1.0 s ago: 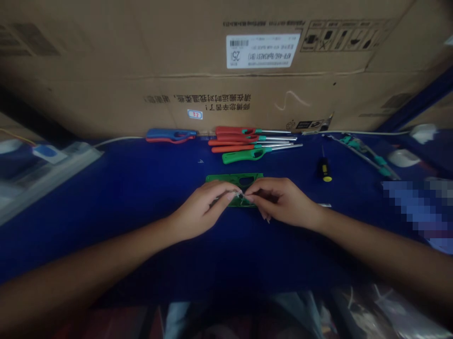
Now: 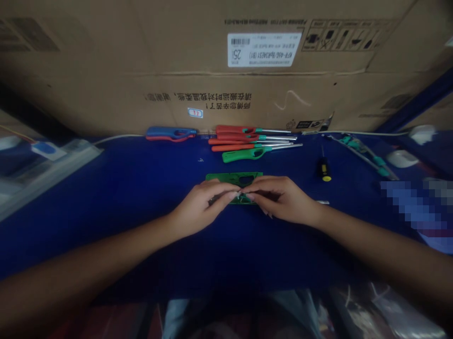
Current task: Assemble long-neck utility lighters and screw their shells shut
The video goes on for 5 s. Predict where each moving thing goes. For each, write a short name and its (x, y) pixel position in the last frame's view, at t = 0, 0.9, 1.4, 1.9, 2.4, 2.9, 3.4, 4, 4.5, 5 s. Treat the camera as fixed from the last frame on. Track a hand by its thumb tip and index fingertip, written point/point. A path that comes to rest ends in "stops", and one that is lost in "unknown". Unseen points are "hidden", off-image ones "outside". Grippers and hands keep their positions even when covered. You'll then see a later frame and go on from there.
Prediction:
left hand: (235, 194)/(242, 192) (236, 195)/(243, 192) (237, 199)/(246, 193) (237, 201)/(246, 196) (238, 204)/(248, 199) (237, 199)/(241, 194) (237, 199)/(242, 198) (238, 197)/(241, 195) (235, 194)/(235, 203) (236, 195)/(238, 203)
right hand: (250, 198)/(239, 196) (250, 199)/(237, 197) (249, 199)/(238, 200) (248, 200)/(241, 203) (249, 200)/(249, 208) (247, 195)/(247, 197) stops

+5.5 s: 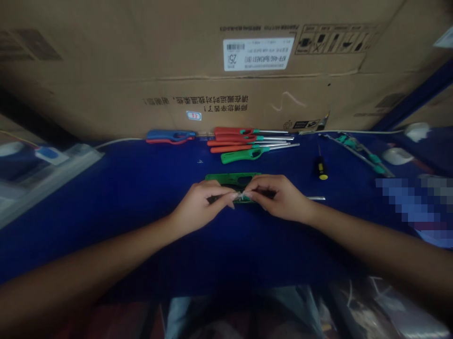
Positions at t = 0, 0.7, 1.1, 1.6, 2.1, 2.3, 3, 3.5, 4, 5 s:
left hand: (236, 196)/(238, 205) (235, 194)/(235, 206) (235, 194)/(235, 206) (234, 191)/(234, 204) (234, 192)/(234, 205) (235, 194)/(235, 205) (227, 196)/(229, 194) (225, 201)/(230, 196) (227, 201)/(231, 200) (226, 204)/(229, 201)
right hand: (245, 196)/(245, 199) (244, 194)/(247, 196) (245, 195)/(249, 198) (247, 190)/(247, 192) (248, 192)/(244, 195) (249, 194)/(245, 196) (251, 204)/(236, 195) (252, 208)/(231, 196) (251, 212)/(233, 199) (255, 206)/(246, 197)

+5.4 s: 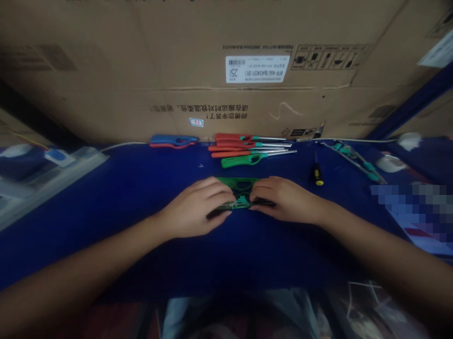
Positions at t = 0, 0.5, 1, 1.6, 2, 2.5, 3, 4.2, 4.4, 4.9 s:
green lighter shell half: (235, 183) (235, 183) (235, 183) (235, 183) (235, 183) (235, 183) (235, 183) (235, 182) (235, 183) (244, 180)
left hand: (229, 211)/(236, 203) (231, 217)/(243, 205) (229, 214)/(242, 206) (229, 213)/(243, 206) (231, 213)/(243, 208) (231, 214)/(243, 207) (231, 213)/(244, 206) (229, 210)/(235, 203) (229, 210)/(232, 206) (224, 209)/(226, 205)
right hand: (252, 209)/(253, 206) (252, 206)/(251, 205) (249, 206)/(247, 203) (248, 206)/(246, 204) (248, 207)/(245, 205) (247, 206)/(244, 206) (246, 209)/(244, 204) (264, 188)/(249, 186) (262, 189)/(256, 188) (263, 188)/(266, 186)

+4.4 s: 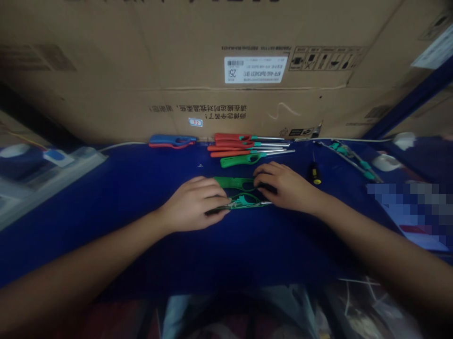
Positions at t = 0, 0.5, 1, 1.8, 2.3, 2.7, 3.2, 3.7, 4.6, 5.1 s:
green lighter shell half: (234, 183) (243, 179) (247, 167) (235, 183) (232, 178) (233, 181) (234, 181) (234, 181) (235, 191) (234, 193)
left hand: (228, 209)/(231, 205) (223, 208)/(226, 204) (225, 195)/(230, 181) (227, 195)/(222, 186) (225, 189)/(217, 191) (226, 191)/(219, 192) (226, 192)/(218, 193) (226, 191)/(219, 192) (227, 199)/(231, 190) (225, 200)/(232, 191)
right hand: (261, 188)/(255, 187) (262, 187)/(265, 185) (267, 169)/(269, 174) (261, 173)/(257, 185) (254, 196)/(253, 198) (255, 195)/(252, 198) (256, 196)/(253, 199) (255, 194)/(254, 197) (249, 199)/(243, 187) (249, 200)/(243, 188)

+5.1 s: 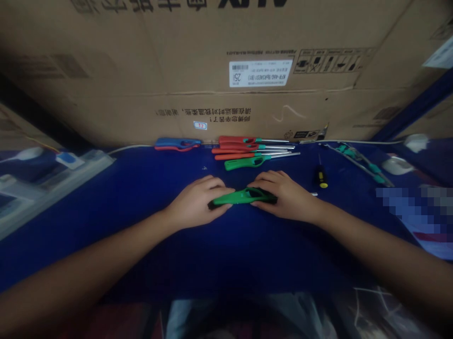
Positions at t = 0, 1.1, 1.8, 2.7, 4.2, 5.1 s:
green long-neck lighter body with metal tube: (243, 200) (244, 194) (245, 200) (245, 187) (242, 201) (236, 183)
green lighter shell half: (239, 196) (240, 192) (242, 197) (241, 184) (238, 199) (230, 184)
left hand: (229, 203)/(236, 194) (230, 199)/(231, 190) (234, 205)/(236, 197) (227, 189)/(229, 181) (236, 210)/(236, 198) (228, 192)/(228, 188)
right hand: (254, 203)/(247, 191) (259, 197)/(260, 194) (256, 204)/(258, 200) (264, 190)/(269, 186) (256, 207)/(250, 195) (279, 175)/(276, 164)

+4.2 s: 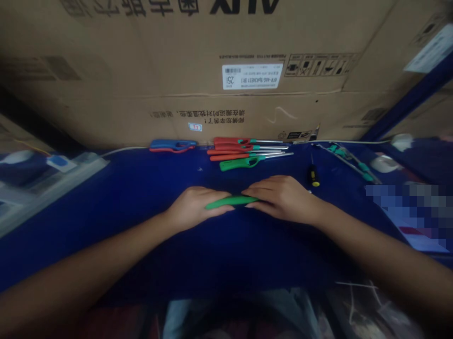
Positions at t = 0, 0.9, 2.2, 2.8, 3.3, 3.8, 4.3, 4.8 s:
green long-neck lighter body with metal tube: (237, 202) (231, 183) (233, 194) (233, 196) (234, 196) (232, 199) (237, 197) (241, 201)
green lighter shell half: (233, 200) (225, 184) (227, 192) (227, 194) (228, 196) (226, 199) (232, 197) (236, 200)
left hand: (231, 210)/(230, 198) (223, 193)/(223, 189) (225, 199)/(217, 212) (226, 201)/(217, 212) (225, 205)/(226, 198) (225, 209)/(223, 208) (228, 208)/(233, 196) (223, 208)/(230, 197)
right hand: (250, 206)/(244, 195) (273, 176)/(270, 164) (263, 192)/(255, 189) (259, 196)/(255, 195) (260, 194)/(251, 188) (260, 198)/(251, 195) (260, 197)/(255, 197) (286, 168)/(289, 166)

